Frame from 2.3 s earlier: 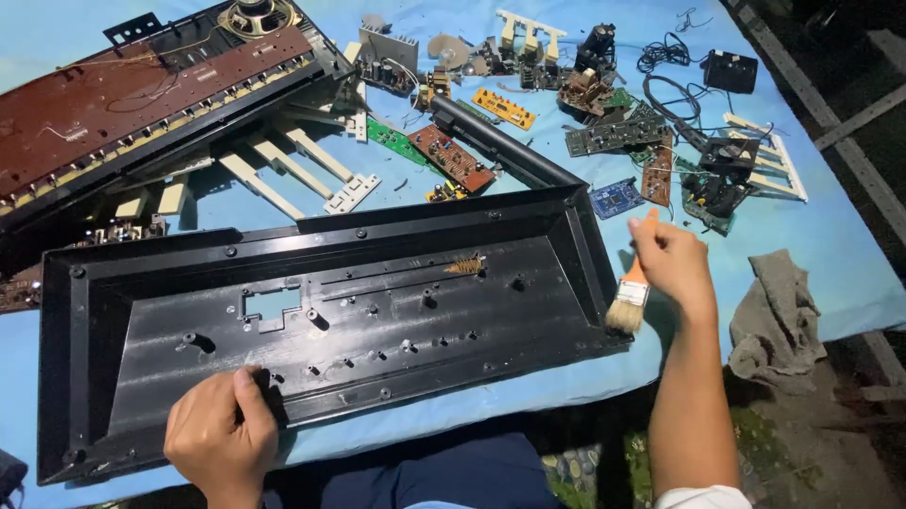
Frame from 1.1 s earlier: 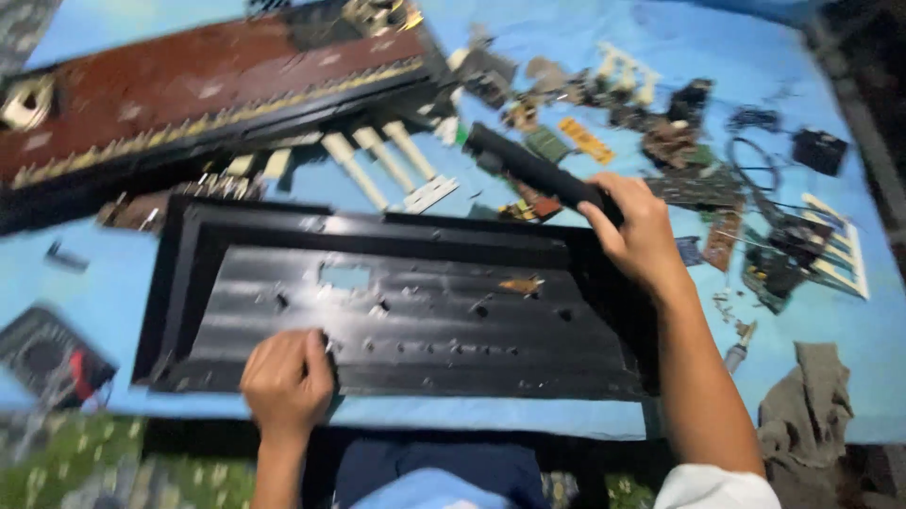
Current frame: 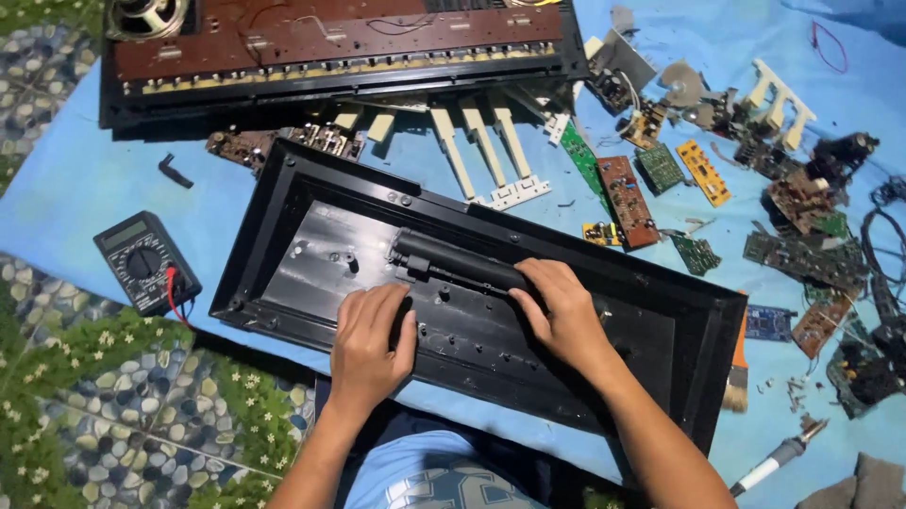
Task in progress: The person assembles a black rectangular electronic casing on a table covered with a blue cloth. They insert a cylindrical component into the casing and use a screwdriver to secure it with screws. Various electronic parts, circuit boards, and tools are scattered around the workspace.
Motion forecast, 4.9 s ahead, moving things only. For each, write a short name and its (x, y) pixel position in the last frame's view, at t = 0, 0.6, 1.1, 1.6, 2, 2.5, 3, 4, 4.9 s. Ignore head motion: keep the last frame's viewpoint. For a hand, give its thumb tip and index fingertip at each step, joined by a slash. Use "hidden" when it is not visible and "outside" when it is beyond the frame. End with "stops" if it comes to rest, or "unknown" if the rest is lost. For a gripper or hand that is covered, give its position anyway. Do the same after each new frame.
left hand: (412, 311)/(407, 290) (432, 301)/(429, 272) (439, 317)/(460, 273) (457, 324)/(471, 292) (461, 319)/(463, 280) (464, 324)/(471, 287) (470, 321)/(470, 271) (455, 284)/(494, 263) (485, 287)/(519, 263)
right hand: (513, 292)/(516, 264) (500, 288)/(502, 261) (501, 287)/(503, 259) (496, 287)/(496, 260) (498, 285)/(500, 260) (493, 287)/(496, 264) (497, 288)/(498, 264) (584, 314)/(594, 288) (608, 327)/(616, 299)

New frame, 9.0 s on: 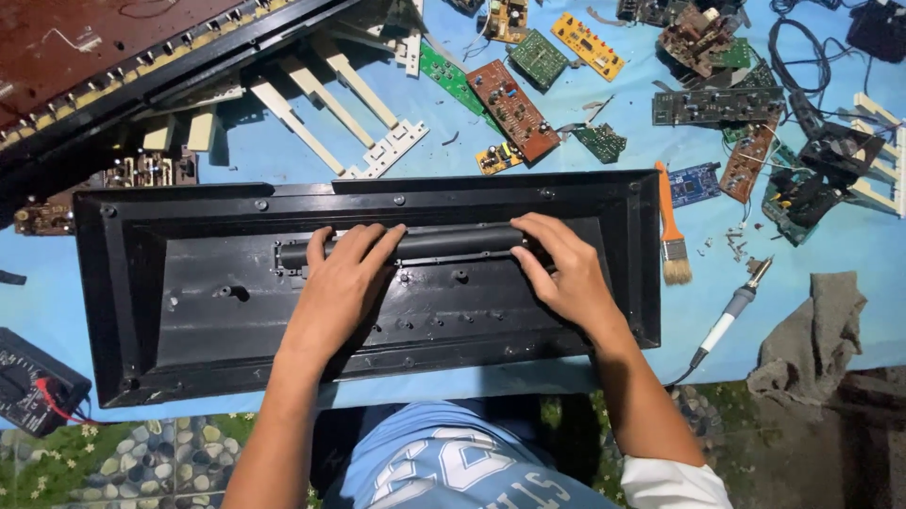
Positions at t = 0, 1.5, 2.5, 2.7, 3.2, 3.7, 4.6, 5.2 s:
long black cylindrical plastic cover: (402, 246) (389, 248) (393, 253) (391, 252) (391, 252) (387, 248) (366, 248) (366, 249)
left hand: (386, 270)/(400, 230) (387, 267)/(394, 236) (382, 272)/(397, 239) (378, 273)/(395, 239) (380, 272)/(395, 238) (379, 270)/(394, 236) (287, 279)/(255, 242) (260, 280)/(248, 242)
right hand: (515, 250)/(514, 223) (498, 251)/(493, 229) (519, 260)/(516, 229) (515, 257)/(512, 230) (502, 254)/(495, 234) (500, 251)/(497, 232) (492, 246)/(488, 229) (490, 245)/(489, 228)

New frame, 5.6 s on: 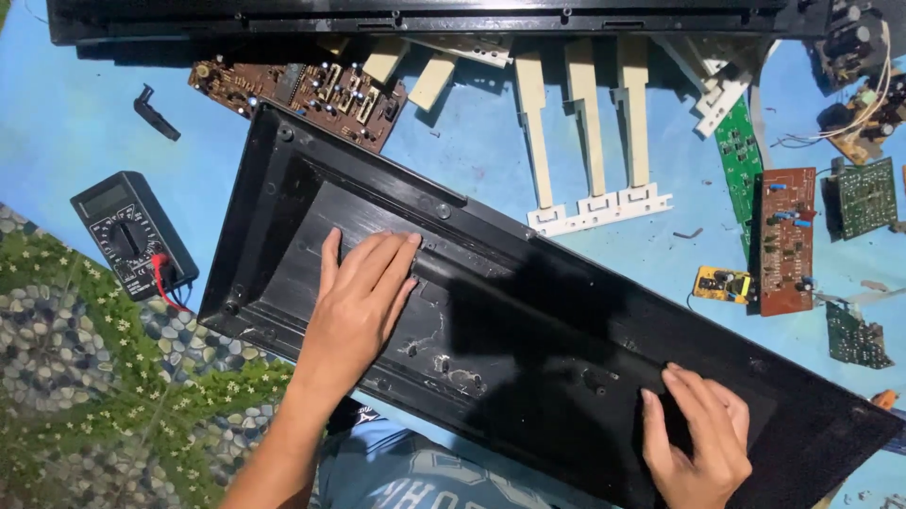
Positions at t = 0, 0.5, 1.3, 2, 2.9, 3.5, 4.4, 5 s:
long black cylindrical plastic cover: (527, 317) (527, 319) (532, 324) (530, 331) (527, 332) (520, 335) (523, 336) (528, 331)
left hand: (412, 280)/(414, 240) (408, 275)/(416, 236) (411, 293)/(419, 249) (464, 368)/(465, 312) (485, 372)/(508, 318) (470, 375)/(493, 352) (485, 361)/(492, 309) (474, 359)/(494, 306)
right hand: (649, 388)/(666, 373) (649, 389)/(667, 375) (666, 406)/(687, 390) (533, 350)/(515, 323) (546, 358)/(513, 330) (539, 349)/(520, 334) (529, 350)/(524, 330) (537, 349)/(532, 331)

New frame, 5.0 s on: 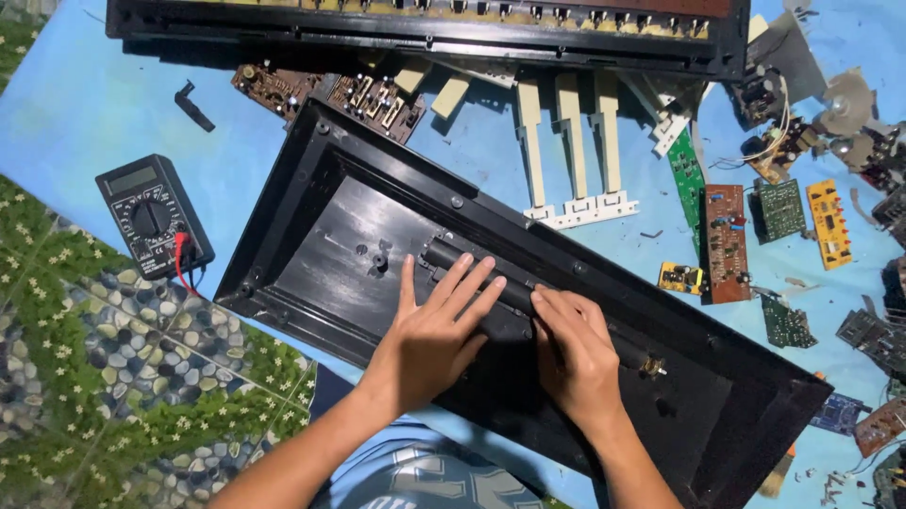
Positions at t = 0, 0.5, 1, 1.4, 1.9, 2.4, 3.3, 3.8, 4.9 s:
small metal screw: hidden hidden hidden hidden hidden hidden (825, 480) (857, 478) (431, 230)
left hand: (479, 335)/(502, 278) (476, 327)/(505, 280) (484, 327)/(494, 272) (478, 324)/(485, 272) (480, 325)/(486, 273) (481, 328)/(483, 268) (487, 331)/(497, 275) (483, 334)/(500, 281) (479, 329)/(490, 305)
right hand: (538, 320)/(536, 299) (544, 323)/(539, 297) (856, 460)/(868, 449) (791, 481)/(820, 485) outside/(832, 505) (823, 481)/(826, 474) (821, 489)/(815, 481) (862, 491)/(850, 480) (448, 243)/(436, 234)

